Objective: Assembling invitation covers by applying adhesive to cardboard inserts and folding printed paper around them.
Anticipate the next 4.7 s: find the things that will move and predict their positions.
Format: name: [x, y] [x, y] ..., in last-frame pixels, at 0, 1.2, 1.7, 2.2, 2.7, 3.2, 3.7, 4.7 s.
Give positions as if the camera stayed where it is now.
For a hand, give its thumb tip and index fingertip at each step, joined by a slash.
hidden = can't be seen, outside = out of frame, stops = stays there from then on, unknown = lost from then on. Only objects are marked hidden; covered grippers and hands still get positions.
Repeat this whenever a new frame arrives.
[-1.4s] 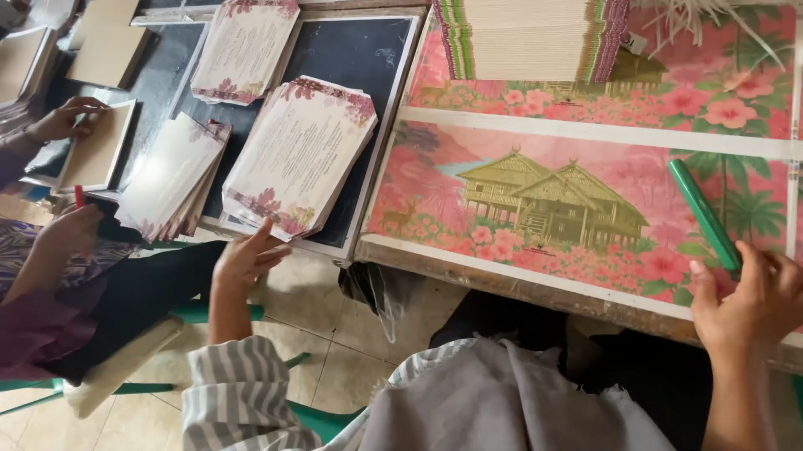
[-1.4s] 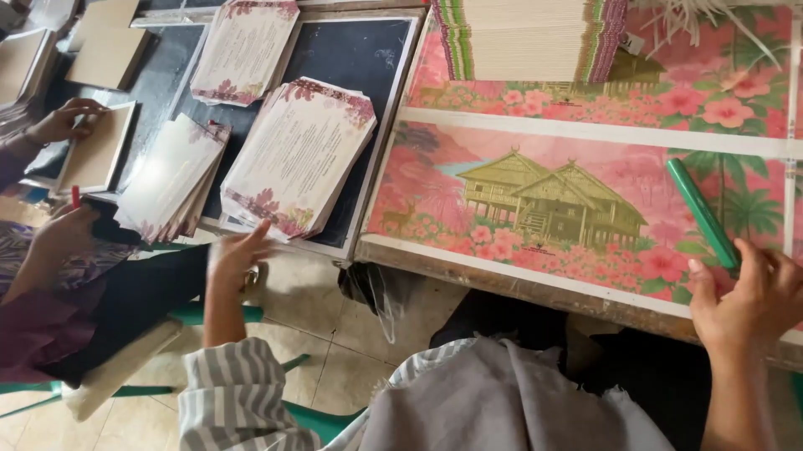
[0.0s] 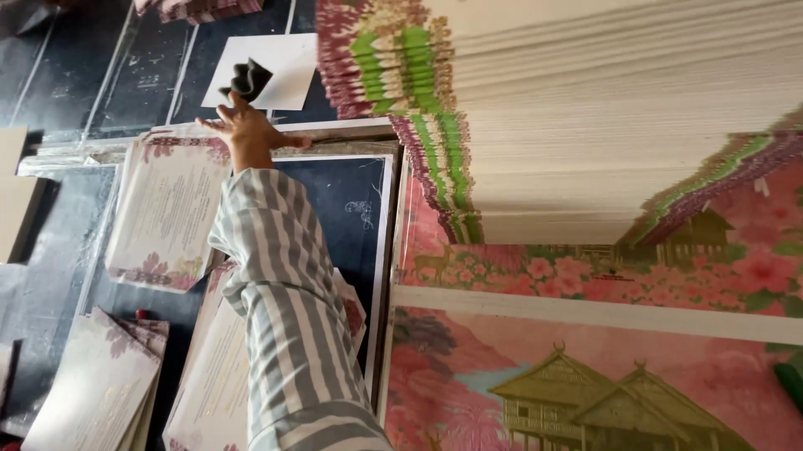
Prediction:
green plastic folding tool: [790, 382] [790, 382] [790, 382] [790, 382] outside outside outside outside
crumpled dark scrap: [247, 79] outside outside hidden hidden hidden hidden hidden
floral invitation cover with cardboard insert: [226, 370] [226, 370] [226, 370] [226, 370] [226, 370] [255, 362] outside [703, 427]
left hand: [308, 146]/[241, 102] outside outside outside/[395, 450] outside [323, 364]/[285, 389] outside [659, 342]/[665, 320]

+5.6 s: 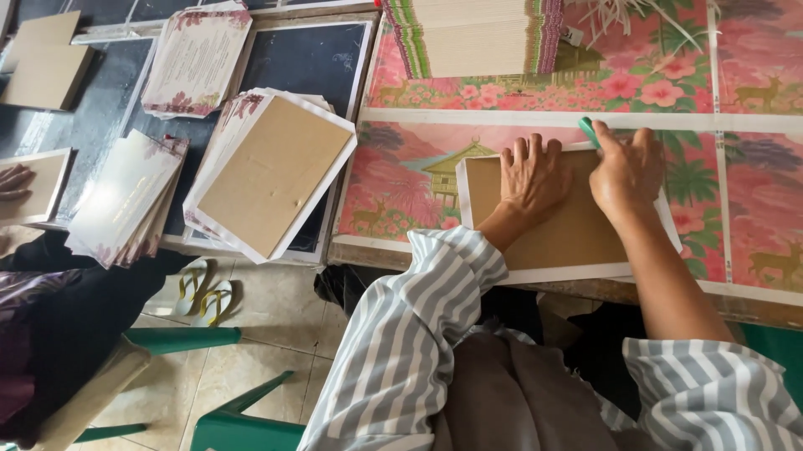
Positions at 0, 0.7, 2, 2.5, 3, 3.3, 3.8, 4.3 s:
green plastic folding tool: [591, 133] [534, 149] hidden hidden hidden [692, 234] [546, 247] [559, 228]
floral invitation cover with cardboard insert: [567, 210] [567, 211] [567, 216] [609, 223] [571, 171] [567, 177] [568, 190] [564, 187]
left hand: [568, 168]/[550, 148] [543, 176]/[521, 155] [514, 220]/[532, 135] [598, 198]/[584, 205] [600, 247]/[576, 179] [597, 251]/[581, 190] [534, 258]/[544, 206] [518, 209]/[527, 136]
right hand: [608, 158]/[598, 124] [544, 173]/[541, 144] unknown

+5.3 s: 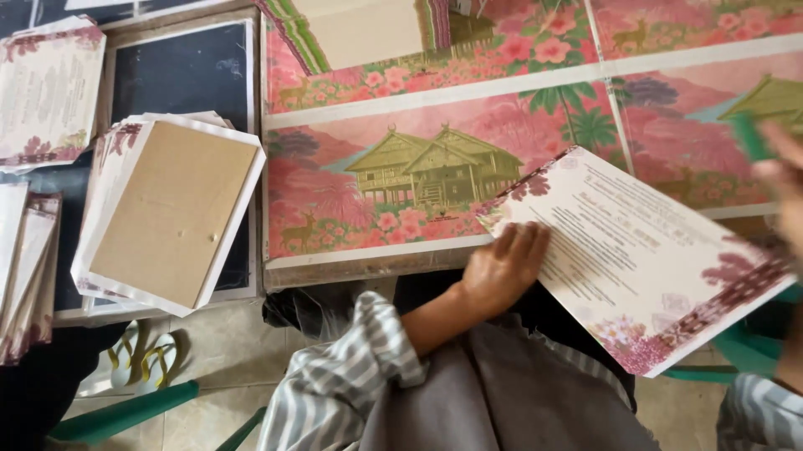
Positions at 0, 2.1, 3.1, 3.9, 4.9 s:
green plastic folding tool: [753, 140] hidden [679, 194] hidden [571, 100]
floral invitation cover with cardboard insert: [634, 257] [578, 217] [601, 240] hidden [752, 125]
floral invitation cover with cardboard insert: [173, 214] [173, 214] [173, 214] [267, 190] [516, 197]
left hand: [536, 244]/[545, 231] [554, 247]/[555, 238] [530, 257]/[555, 249] [321, 194]/[317, 193] [496, 152]/[491, 133]
right hand: [753, 168]/[762, 127] [675, 161]/[667, 145] [666, 184]/[666, 214] unknown

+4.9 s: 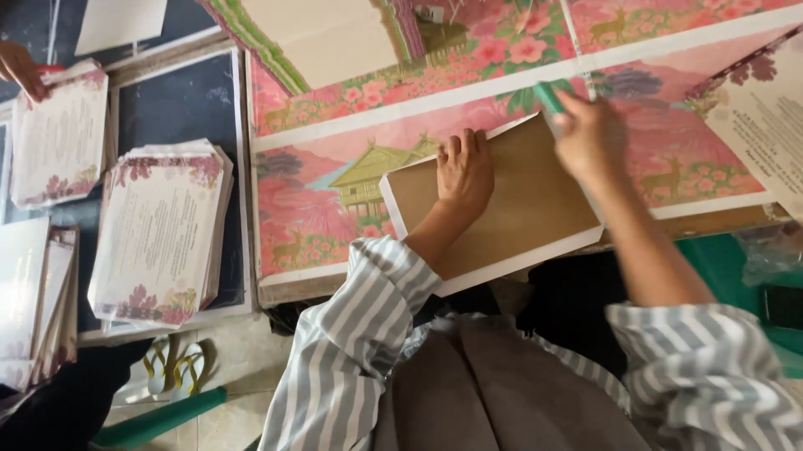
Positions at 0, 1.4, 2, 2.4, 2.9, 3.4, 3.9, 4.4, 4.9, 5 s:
green plastic folding tool: [552, 101] [672, 106] [656, 129] [505, 183] [513, 153] [549, 157] [546, 165] [544, 174] [609, 179] [577, 257]
floral invitation cover with cardboard insert: [496, 207] [478, 182] [457, 167] [449, 156] [444, 158] [469, 186] [484, 122] [557, 237] [564, 233] [559, 200]
left hand: [482, 158]/[476, 140] [458, 178]/[438, 126] [463, 158]/[446, 129] [505, 201]/[471, 162] [438, 253]/[436, 206] [438, 180]/[434, 173] [454, 185]/[432, 181] [530, 267]/[539, 255] [537, 250]/[546, 240] [563, 239]/[572, 221]
right hand: [560, 122]/[555, 101] [693, 133]/[678, 100] [675, 160]/[671, 122] [572, 183]/[552, 155] [535, 184]/[509, 156] [568, 182]/[566, 172] [720, 153]/[726, 127] [569, 185]/[534, 174] [597, 206]/[589, 159] [571, 267]/[584, 215]

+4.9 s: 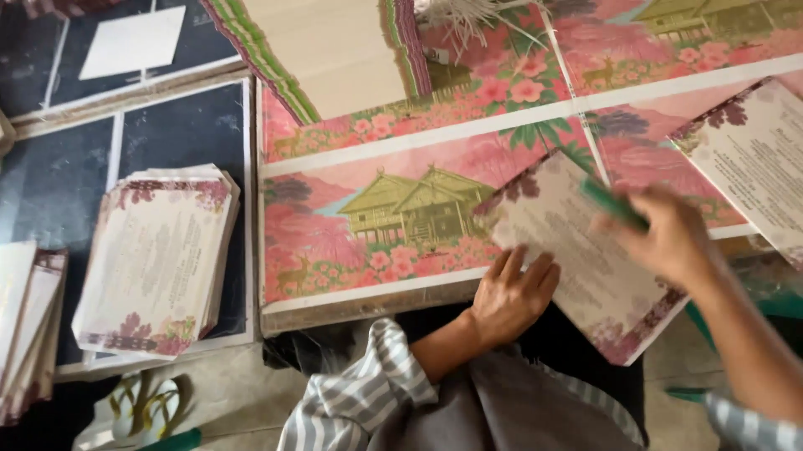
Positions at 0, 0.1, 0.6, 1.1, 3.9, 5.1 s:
green plastic folding tool: [612, 204] [585, 279] [671, 174] hidden [678, 270] [460, 184]
floral invitation cover with cardboard insert: [587, 254] [587, 219] [541, 216] [596, 250] hidden [721, 164]
floral invitation cover with cardboard insert: hidden hidden hidden hidden [392, 168] [491, 244]
left hand: [548, 272]/[556, 263] [575, 261]/[583, 244] [485, 238]/[488, 235] [507, 266]/[514, 242] [302, 146]/[297, 131] [464, 212]/[445, 190]
right hand: [602, 230]/[592, 186] [580, 289]/[589, 238] [645, 193]/[647, 184] [691, 194]/[680, 183] [675, 224]/[656, 233] [482, 196]/[472, 171]

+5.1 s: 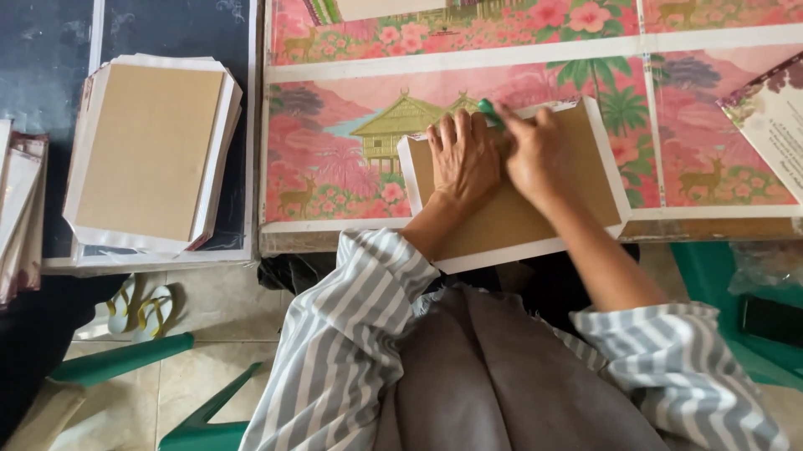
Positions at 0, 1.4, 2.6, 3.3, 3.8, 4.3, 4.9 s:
green plastic folding tool: [492, 114] [631, 90] [730, 149] [625, 117] [615, 121] [625, 127] [660, 118]
floral invitation cover with cardboard insert: [514, 185] [515, 189] [541, 153] [522, 135] [529, 132] [503, 158] [539, 131]
left hand: [493, 146]/[476, 118] [492, 205]/[482, 124] [628, 223]/[573, 153] [539, 215]/[536, 166] [489, 250]/[518, 173] [465, 153]/[448, 117] [525, 125]/[508, 148]
right hand: [514, 132]/[509, 100] [630, 123]/[638, 81] [744, 169]/[745, 148] [648, 138]/[635, 108] [629, 156]/[611, 122] [620, 159]/[615, 162] [664, 157]/[660, 130]

